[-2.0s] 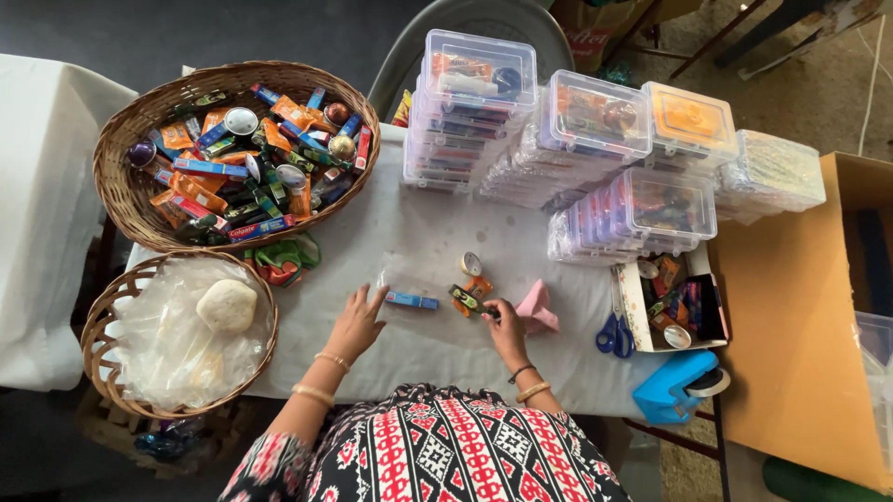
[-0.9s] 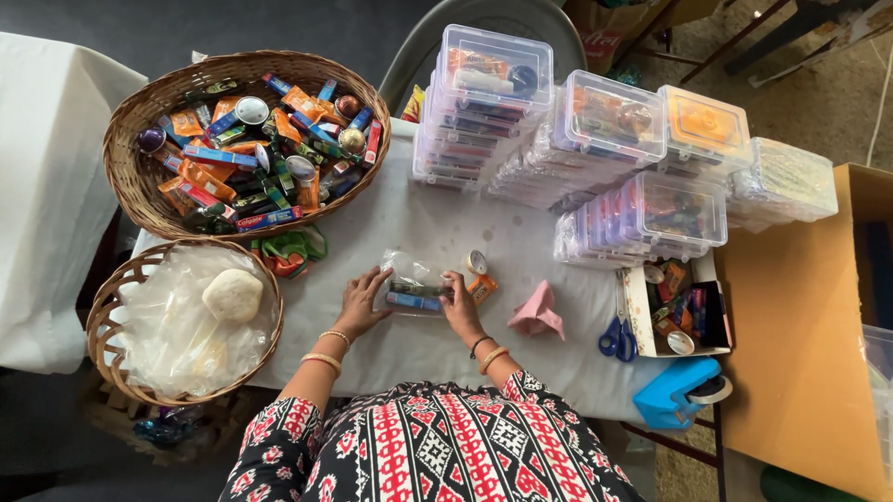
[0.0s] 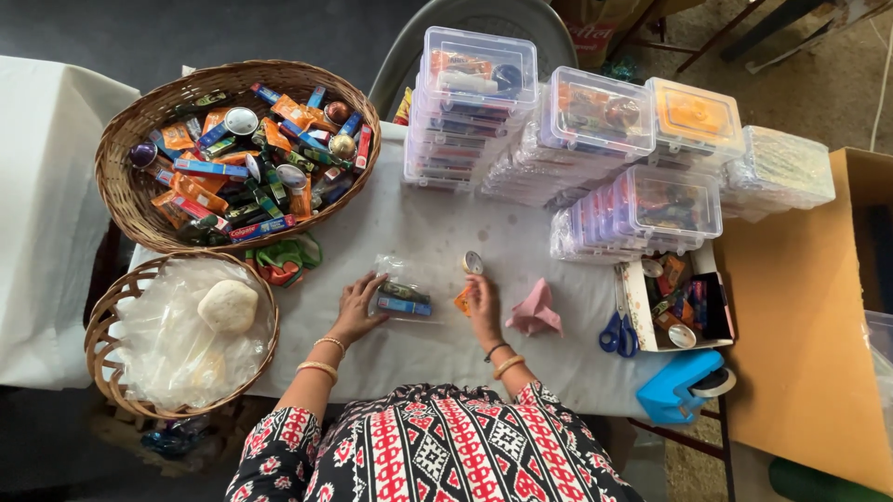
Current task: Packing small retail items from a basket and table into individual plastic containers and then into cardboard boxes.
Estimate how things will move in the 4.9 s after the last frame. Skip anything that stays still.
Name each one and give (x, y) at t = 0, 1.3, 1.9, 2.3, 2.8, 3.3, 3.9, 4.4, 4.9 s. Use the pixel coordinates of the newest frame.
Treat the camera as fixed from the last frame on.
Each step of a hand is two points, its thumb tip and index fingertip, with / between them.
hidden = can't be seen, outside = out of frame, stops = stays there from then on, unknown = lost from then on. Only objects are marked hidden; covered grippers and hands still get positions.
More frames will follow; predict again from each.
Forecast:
orange sachet: (466, 298) (462, 296) (418, 281) (403, 273) (394, 270) stops
small round gold-lidded jar: (473, 262) (473, 262) (473, 262) (473, 262) (469, 266) (465, 281) (430, 281) (435, 285) (415, 278)
right hand: (468, 290)/(470, 274) (472, 296)/(475, 285) (456, 277)/(438, 274) (445, 276)/(436, 275) (474, 268)/(481, 259) (468, 277)/(470, 278) (442, 287)/(446, 276) (449, 290)/(451, 276) (440, 282)/(436, 276)

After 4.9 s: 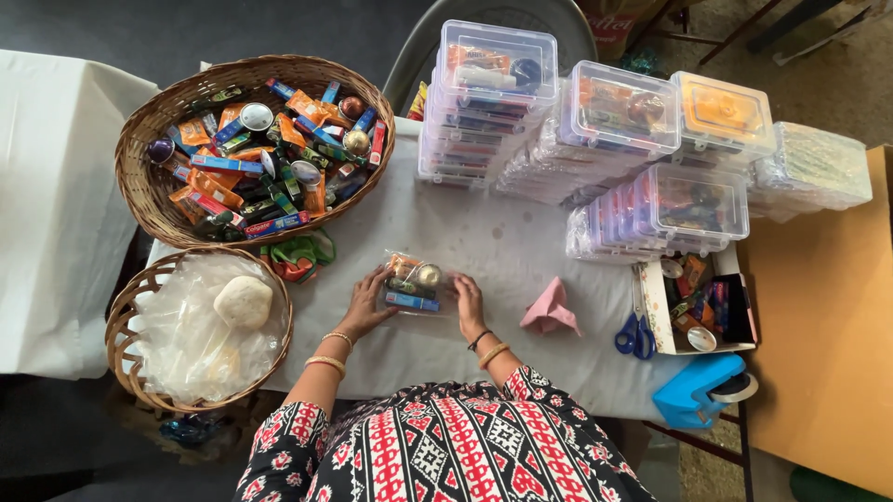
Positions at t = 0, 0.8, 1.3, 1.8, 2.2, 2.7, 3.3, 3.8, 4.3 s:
pink cloth: (551, 308) (551, 308) (558, 301) (440, 254) (409, 283) (454, 293) (510, 301) (518, 310) (518, 310)
left hand: (395, 312)/(391, 269) (396, 313)/(391, 268) (391, 322)/(383, 281) (389, 331)/(383, 287) (391, 333)/(383, 287) (391, 335)/(393, 291) stops
right hand: (453, 279)/(448, 273) (447, 272)/(451, 267) (524, 302)/(537, 284) (433, 262)/(434, 243) (406, 308)/(386, 290) (444, 312)/(429, 312) (498, 315)/(495, 304) (448, 271)/(458, 256) (445, 275)/(463, 251)

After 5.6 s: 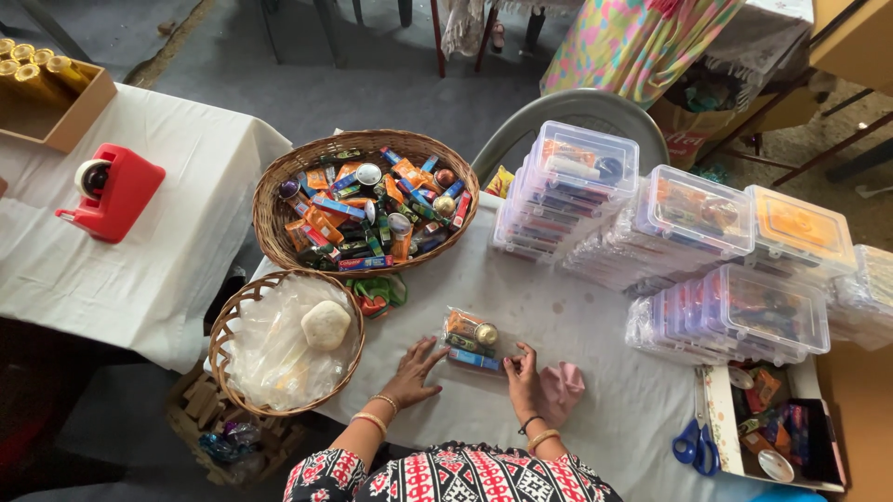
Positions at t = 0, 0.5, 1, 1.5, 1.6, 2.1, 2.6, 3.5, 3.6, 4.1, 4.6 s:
clear hinged plastic container: hidden hidden hidden hidden hidden outside outside outside outside (579, 369) (492, 372)
left hand: (440, 392)/(449, 347) (442, 389)/(449, 344) (449, 386)/(452, 342) (487, 378)/(490, 340) (491, 375)/(497, 339) (524, 409)/(540, 403) (521, 403)/(535, 398) (534, 414)/(538, 406) (552, 415)/(554, 404) (566, 402)/(549, 351) (468, 373)/(471, 357)
right hand: (507, 362)/(517, 347) (509, 359)/(523, 344) (512, 375)/(526, 355) (556, 423)/(556, 412) (562, 431)/(563, 422) (583, 453)/(585, 446) outside outside outside (578, 452)/(585, 443) (565, 432)/(571, 407)

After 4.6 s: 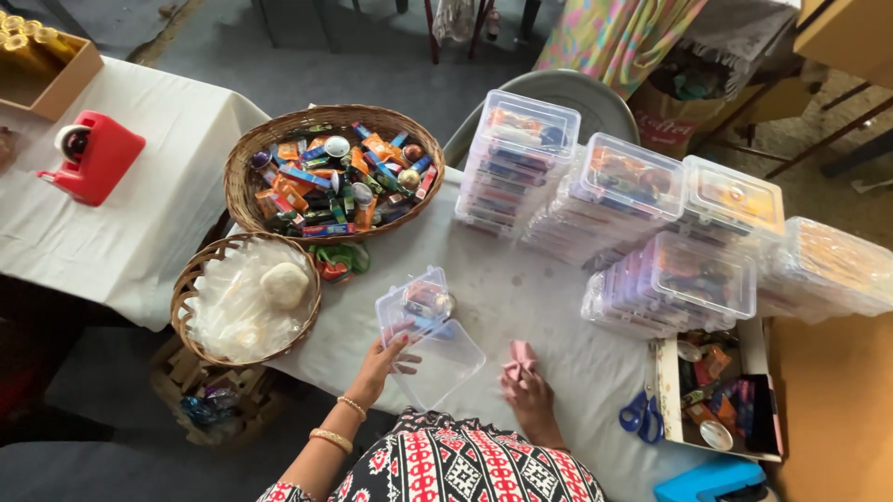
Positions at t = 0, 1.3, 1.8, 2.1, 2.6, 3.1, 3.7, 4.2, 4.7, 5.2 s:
pink cloth: (519, 361) (495, 343) (477, 332) (486, 314) (488, 358) (487, 313) (469, 325) (515, 351) (578, 360) (578, 360)
clear hinged plastic container: (428, 337) (451, 332) (468, 336) (478, 337) (479, 337) (471, 297) (471, 302) (475, 316) (491, 338) (529, 327)
left hand: (403, 337)/(411, 324) (430, 338)/(445, 327) (441, 323)/(446, 323) (454, 330)/(455, 331) (453, 332)/(448, 320) (453, 310)/(457, 307) (451, 307)/(451, 308) (452, 321)/(454, 321) (470, 338)/(474, 337) (435, 344)/(433, 336)
right hand: (501, 401)/(507, 376) (493, 344)/(491, 332) (504, 314)/(473, 315) (534, 294)/(478, 290) (496, 339)/(472, 348) (483, 326)/(484, 314) (466, 335)/(462, 324) (526, 354)/(519, 359) (529, 366)/(530, 352) (559, 350)/(568, 337)

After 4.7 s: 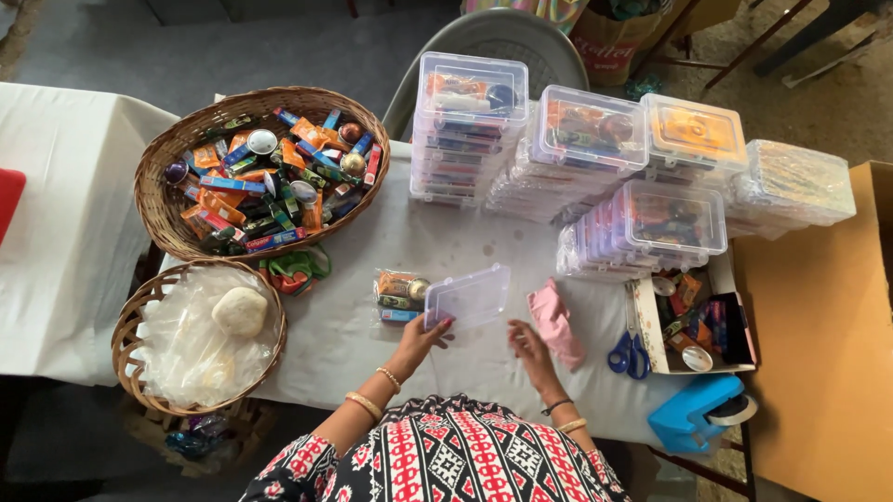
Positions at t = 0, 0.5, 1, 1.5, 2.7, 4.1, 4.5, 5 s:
small dark green bottle: (399, 301) (399, 301) (399, 301) (399, 301) (497, 287) hidden (503, 300) (501, 303)
orange sachet: (395, 284) (395, 284) (395, 284) (395, 284) (486, 269) hidden (494, 286) (493, 291)
small round gold-lidded jar: (419, 289) (419, 289) (419, 289) (419, 289) (508, 274) hidden (510, 291) (508, 291)
small blue carton: (400, 315) (400, 315) (400, 315) (400, 315) (495, 302) (496, 308) stops
clear plastic pouch: (399, 300) (399, 300) (399, 300) (405, 296) (503, 281) (506, 294) stops
clear hinged plastic container: (469, 315) (505, 294) (506, 279) stops
left hand: (448, 321)/(452, 318) (413, 332)/(410, 325) (380, 307)/(369, 289) (379, 300)/(368, 292) (463, 289)/(456, 290) (481, 319)/(487, 290) stops
right hand: (512, 336)/(511, 321) (538, 311)/(544, 297) (524, 307)/(537, 288) (437, 291)/(439, 264) (525, 275)/(530, 267) (503, 304)/(503, 281) (520, 317)/(514, 277) (519, 322)/(520, 283)

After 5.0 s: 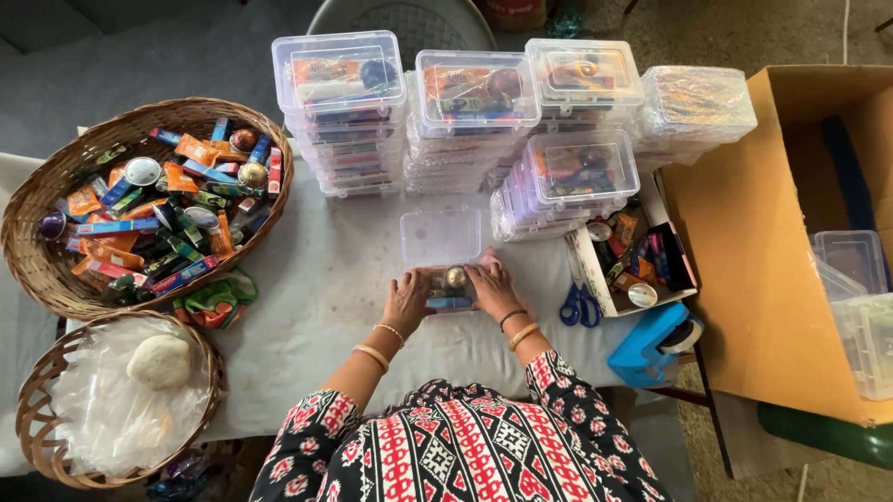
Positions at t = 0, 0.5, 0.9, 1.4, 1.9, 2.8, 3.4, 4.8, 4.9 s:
small dark green bottle: (446, 291) hidden hidden hidden (443, 298) (444, 295) (426, 292) (412, 294) (413, 293)
orange sachet: (437, 280) (420, 275) (435, 278) (419, 278) (437, 283) (435, 282) (418, 278) (401, 284) (402, 282)
small round gold-lidded jar: (455, 276) (458, 276) (461, 275) (460, 277) (462, 278) (459, 278) (450, 272) (428, 273) (427, 273)
small blue carton: (448, 303) (455, 301) (452, 303) (450, 305) (448, 308) (447, 306) (432, 303) (418, 305) (420, 303)
clear plastic pouch: (446, 287) (448, 287) (449, 287) (447, 290) (444, 293) (444, 291) (431, 288) (413, 291) (414, 290)
pink cloth: (495, 265) (495, 265) (495, 265) (495, 265) (495, 265) (495, 265) (495, 265) (492, 287) (479, 282)
clear hinged plastic container: (442, 259) (442, 259) (442, 259) (442, 259) (442, 259) (442, 259) (431, 264) (413, 291) (414, 290)
left hand: (434, 312)/(429, 280) (449, 318)/(452, 275) (450, 317)/(455, 275) (443, 311)/(438, 282) (441, 315)/(424, 278) (438, 312)/(422, 276) (402, 261)/(386, 242) (390, 309)/(371, 286) (393, 311)/(372, 286)
right hand: (474, 303)/(466, 265) (478, 293)/(474, 267) (463, 280)/(473, 265) (454, 280)/(471, 267) (453, 282)/(473, 267) (470, 288)/(474, 267) (471, 287)/(476, 266) (502, 298)/(496, 288) (488, 286)/(488, 275)

